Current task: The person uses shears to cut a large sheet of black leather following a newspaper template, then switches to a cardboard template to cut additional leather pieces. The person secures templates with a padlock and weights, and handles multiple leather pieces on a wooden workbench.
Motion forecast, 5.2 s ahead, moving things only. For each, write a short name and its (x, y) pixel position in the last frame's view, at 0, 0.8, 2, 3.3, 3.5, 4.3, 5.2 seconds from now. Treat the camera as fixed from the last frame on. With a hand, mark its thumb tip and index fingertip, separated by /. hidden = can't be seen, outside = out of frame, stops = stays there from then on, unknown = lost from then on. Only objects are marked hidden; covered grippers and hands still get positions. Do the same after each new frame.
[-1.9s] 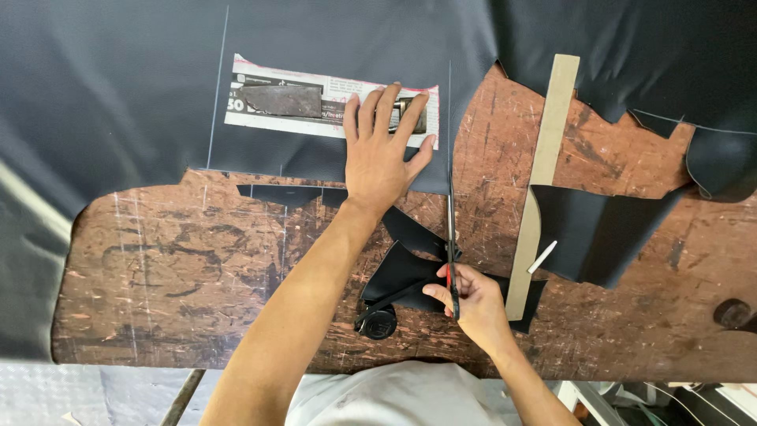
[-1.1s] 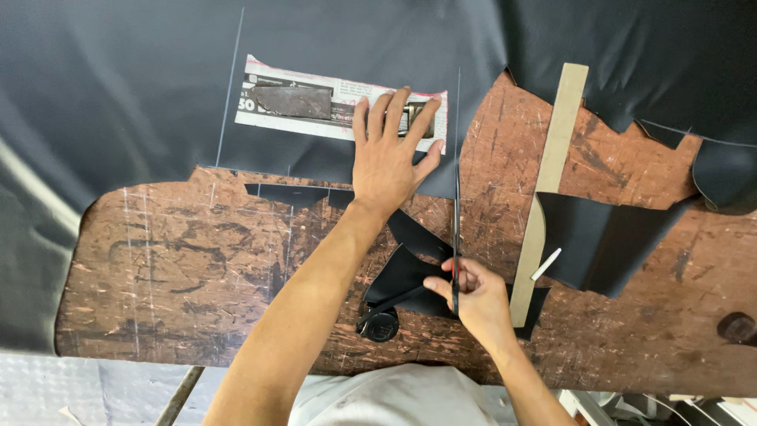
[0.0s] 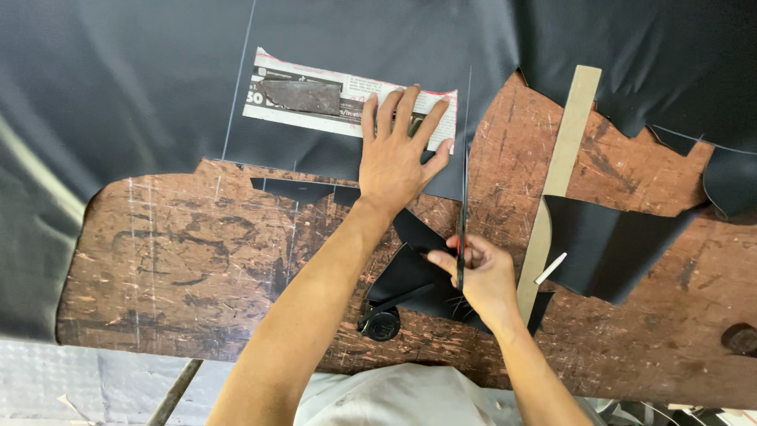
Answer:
red and black handled shears: (464, 215) (466, 186) (486, 151) outside stops
left hand: (446, 143)/(442, 101) (447, 142)/(444, 97) (457, 126)/(457, 88) (482, 111)/(486, 62) stops
right hand: (432, 257)/(446, 249) (437, 229)/(448, 221) (473, 190)/(469, 187) outside outside outside outside

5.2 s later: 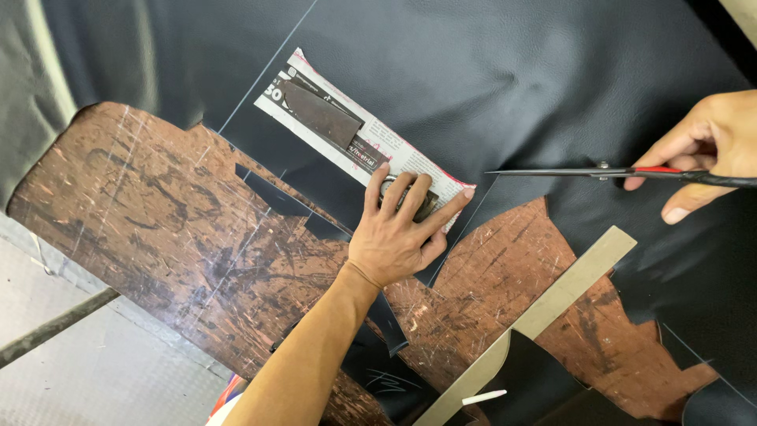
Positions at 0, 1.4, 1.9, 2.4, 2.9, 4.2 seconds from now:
red and black handled shears: (621, 173) (576, 210) (557, 211) (537, 212) (499, 204) (458, 182)
left hand: (442, 228)/(472, 192) (435, 230)/(454, 201) (437, 230)/(444, 203) (436, 229)/(442, 201) (438, 231)/(444, 203) (423, 229)/(415, 190)
right hand: (671, 218)/(640, 191) (600, 269)/(595, 235) (569, 273)/(578, 243) (547, 271)/(557, 244) (497, 261)/(513, 241) (455, 234)/(464, 203)

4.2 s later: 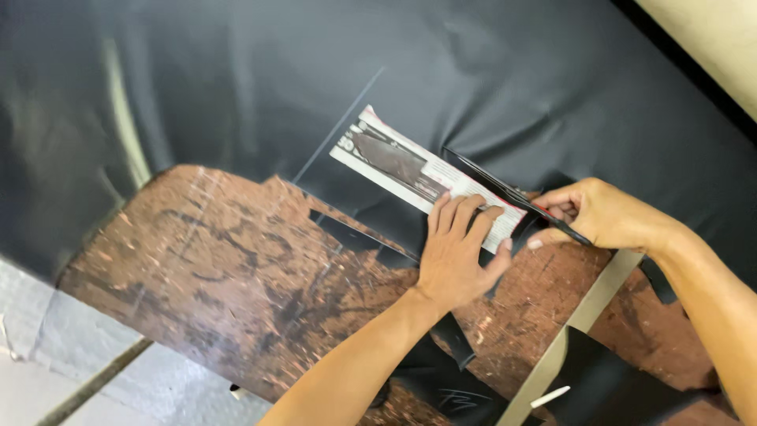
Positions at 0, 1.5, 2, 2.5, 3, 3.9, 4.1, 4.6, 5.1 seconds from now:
red and black handled shears: (520, 199) (501, 175) (483, 166) (471, 162) (459, 164) (421, 169) (413, 162) (406, 161) (400, 308)
left hand: (507, 244)/(500, 209) (409, 167)/(358, 106) (408, 168)/(356, 106) unknown
right hand: (528, 245)/(524, 217) (508, 224)/(515, 195) (486, 213)/(498, 189) (480, 212)/(490, 193) (458, 215)/(472, 202) (408, 221)/(420, 209) (402, 218)/(414, 205) (386, 213)/(398, 200) (370, 362)/(382, 333)

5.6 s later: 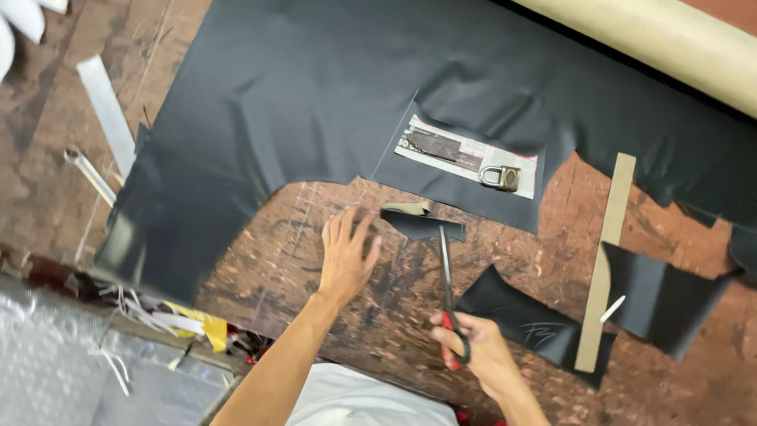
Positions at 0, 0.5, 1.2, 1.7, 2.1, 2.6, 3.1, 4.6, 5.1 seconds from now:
red and black handled shears: (448, 296) (348, 258) (337, 248) (343, 230) (351, 220) (355, 212) (357, 198) (376, 160) (366, 186)
narrow black leather scrap: (421, 224) (421, 224) (421, 224) (421, 224) (421, 224) (421, 224) (421, 224) (421, 224) (396, 162)
left hand: (377, 240)/(370, 212) (322, 178)/(322, 154) (331, 180)/(335, 156) (330, 178)/(333, 152) (331, 175)/(333, 150) (331, 175)/(334, 150) (330, 174)/(332, 148) (332, 176)/(334, 149) (329, 170)/(342, 143)
right hand: (437, 332)/(433, 326) (320, 276)/(326, 275) (293, 254)/(306, 259) (302, 238)/(313, 241) (310, 229)/(322, 233) (314, 219)/(326, 223) (319, 205)/(331, 210) (343, 172)/(353, 177) (299, 177)/(315, 164)

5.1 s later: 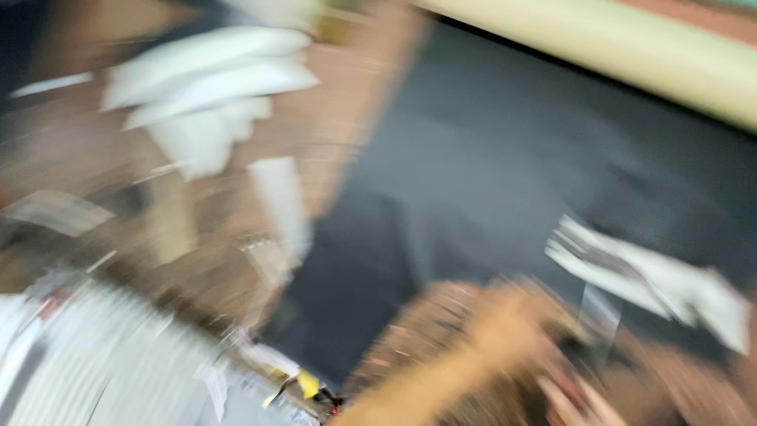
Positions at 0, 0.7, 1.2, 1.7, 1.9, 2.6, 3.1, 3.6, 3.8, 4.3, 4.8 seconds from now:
red and black handled shears: (563, 385) hidden hidden hidden hidden hidden outside stops
newspaper template: (648, 282) (648, 282) (648, 282) (648, 282) (648, 282) (648, 282) (648, 282) (648, 282) (596, 341) (520, 336) (479, 316)
brass padlock: (701, 391) (701, 391) (701, 391) (701, 391) (701, 391) (671, 386) outside outside stops
flat dark metal weight: (615, 346) (615, 346) (615, 346) (615, 346) (615, 346) (559, 290) (602, 334) outside stops
rectangular black leather panel: (645, 308) (645, 308) (645, 308) (645, 308) (645, 308) (645, 308) (645, 308) (645, 308) (573, 349) (541, 379) (514, 397)
narrow black leather scrap: (574, 337) (487, 352) hidden hidden hidden hidden hidden hidden hidden hidden hidden
left hand: (520, 349)/(536, 323) (454, 382)/(452, 371) (365, 408)/(331, 409) (589, 387)/(587, 366) outside/(587, 422) (547, 306)/(556, 277) (591, 350)/(586, 329) (647, 396)/(635, 361) (599, 353)/(597, 312) (552, 384)/(554, 347) (528, 388)/(525, 352)

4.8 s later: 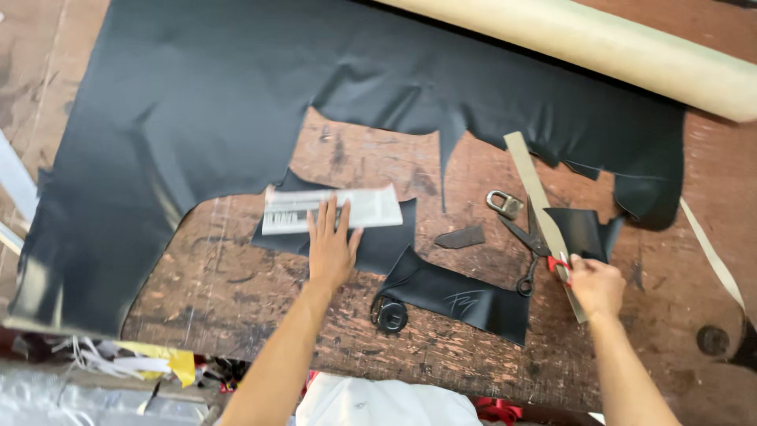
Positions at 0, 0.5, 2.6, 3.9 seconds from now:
rectangular black leather panel: (337, 231) (334, 246) (299, 282) (299, 282)
white chalk stick: hidden (572, 276) (453, 227) (322, 278)
left hand: (360, 229)/(346, 200) (344, 264)/(332, 235) (323, 291)/(306, 267) (322, 293)/(317, 244)
right hand: (572, 260)/(576, 263) (577, 268)/(581, 271) (428, 237)/(430, 220) (328, 287)/(321, 277)

